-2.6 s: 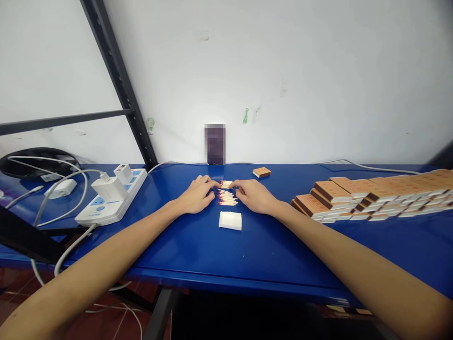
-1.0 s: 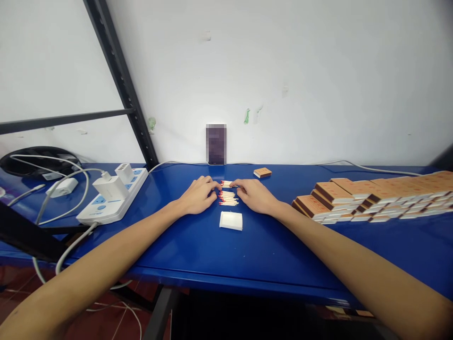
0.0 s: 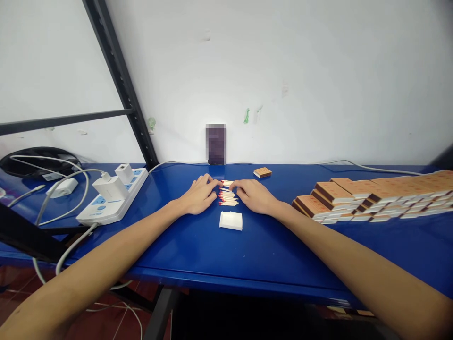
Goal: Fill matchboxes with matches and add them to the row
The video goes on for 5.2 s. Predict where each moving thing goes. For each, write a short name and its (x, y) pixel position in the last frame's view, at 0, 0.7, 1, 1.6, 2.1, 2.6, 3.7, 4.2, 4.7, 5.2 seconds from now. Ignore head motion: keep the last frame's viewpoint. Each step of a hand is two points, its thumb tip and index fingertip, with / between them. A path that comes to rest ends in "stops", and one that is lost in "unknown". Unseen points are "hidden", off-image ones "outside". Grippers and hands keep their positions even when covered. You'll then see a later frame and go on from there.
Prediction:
left hand: (215, 192)/(223, 188) (216, 193)/(226, 187) (216, 193)/(227, 186) (216, 192)/(226, 189) (218, 192)/(225, 185) (217, 192)/(226, 186) (219, 193)/(228, 190) (219, 194)/(227, 191) (220, 193)/(229, 193) (219, 195)/(229, 195)
right hand: (239, 189)/(229, 190) (240, 188)/(230, 185) (239, 189)/(230, 187) (239, 188)/(230, 188) (239, 188)/(231, 187) (236, 187)/(232, 189) (237, 188)/(227, 184) (235, 189)/(229, 188) (234, 190)/(228, 191) (242, 185)/(235, 181)

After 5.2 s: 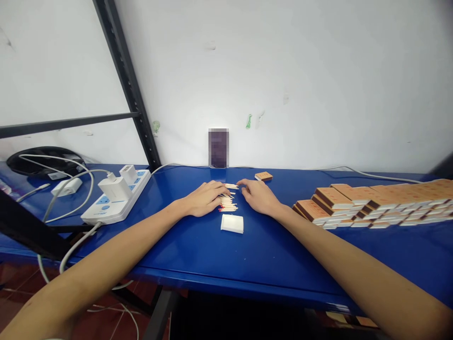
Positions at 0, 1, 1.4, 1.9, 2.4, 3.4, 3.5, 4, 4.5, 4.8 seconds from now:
left hand: (221, 198)/(230, 198) (223, 194)/(225, 196) (225, 194)/(225, 196) (219, 188)/(226, 187) (220, 192)/(228, 187) (218, 193)/(225, 188) (218, 193)/(225, 189) (219, 194)/(226, 192) (219, 193)/(225, 188) (219, 192)/(225, 184)
right hand: (244, 188)/(236, 184) (237, 191)/(235, 192) (235, 191)/(235, 194) (236, 185)/(233, 187) stops

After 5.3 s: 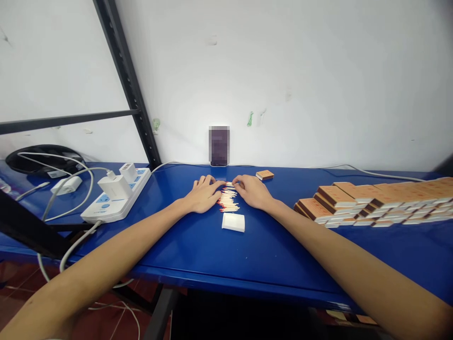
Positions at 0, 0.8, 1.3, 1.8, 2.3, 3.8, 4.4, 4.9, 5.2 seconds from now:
left hand: (221, 191)/(227, 184) (221, 192)/(227, 184) (219, 190)/(225, 184) (219, 187)/(220, 182) (220, 187)/(222, 184) (219, 192)/(228, 184) (226, 205)/(232, 183) (228, 212)/(232, 181) (229, 207)/(233, 188)
right hand: (236, 184)/(233, 186) (235, 184)/(232, 187) (237, 183)/(233, 182) (238, 185)/(231, 183) (235, 184)/(231, 182) (237, 185)/(231, 187) (230, 196)/(229, 190) (227, 208)/(226, 190) (227, 205)/(223, 194)

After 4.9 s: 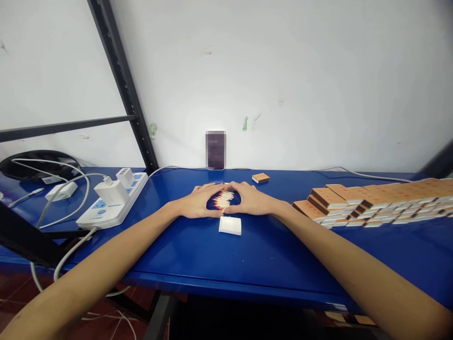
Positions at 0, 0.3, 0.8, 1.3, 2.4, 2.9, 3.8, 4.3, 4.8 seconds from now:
bunch of red-tipped matches: (224, 199) (224, 200) (223, 201) (224, 201) (227, 217) (230, 221) (231, 225) stops
left hand: (225, 216)/(228, 185) (226, 211)/(230, 192) (225, 207)/(230, 198) (222, 205)/(225, 202) (225, 225)/(224, 222) (224, 230)/(226, 219) (230, 227)/(230, 223) (232, 228)/(233, 225) (231, 231)/(232, 225)
right hand: (224, 211)/(223, 193) (224, 209)/(220, 198) (224, 206)/(219, 204) (225, 204)/(220, 203) (228, 223)/(228, 223) (231, 225)/(231, 225) (232, 225)/(232, 229) (238, 228)/(233, 230) (235, 222)/(234, 224)

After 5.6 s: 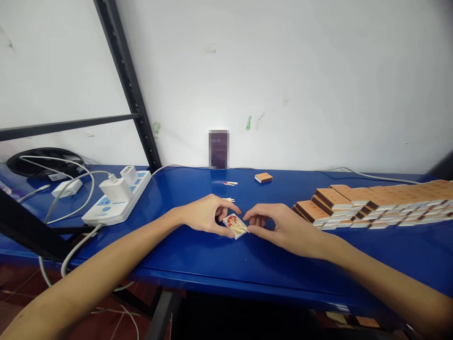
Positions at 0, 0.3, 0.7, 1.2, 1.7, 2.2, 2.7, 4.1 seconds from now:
left hand: (235, 240)/(241, 219) (236, 240)/(238, 225) (235, 241)/(243, 217) (237, 231)/(241, 213) (237, 236)/(236, 224) (239, 226)/(235, 222) (239, 226)/(236, 222) (224, 206)/(221, 204)
right hand: (248, 227)/(244, 226) (240, 226)/(239, 227) (238, 228)/(244, 231) (241, 225)/(243, 228) (243, 228)/(238, 226) (244, 219)/(238, 216) (243, 218)/(239, 213) (226, 206)/(227, 207)

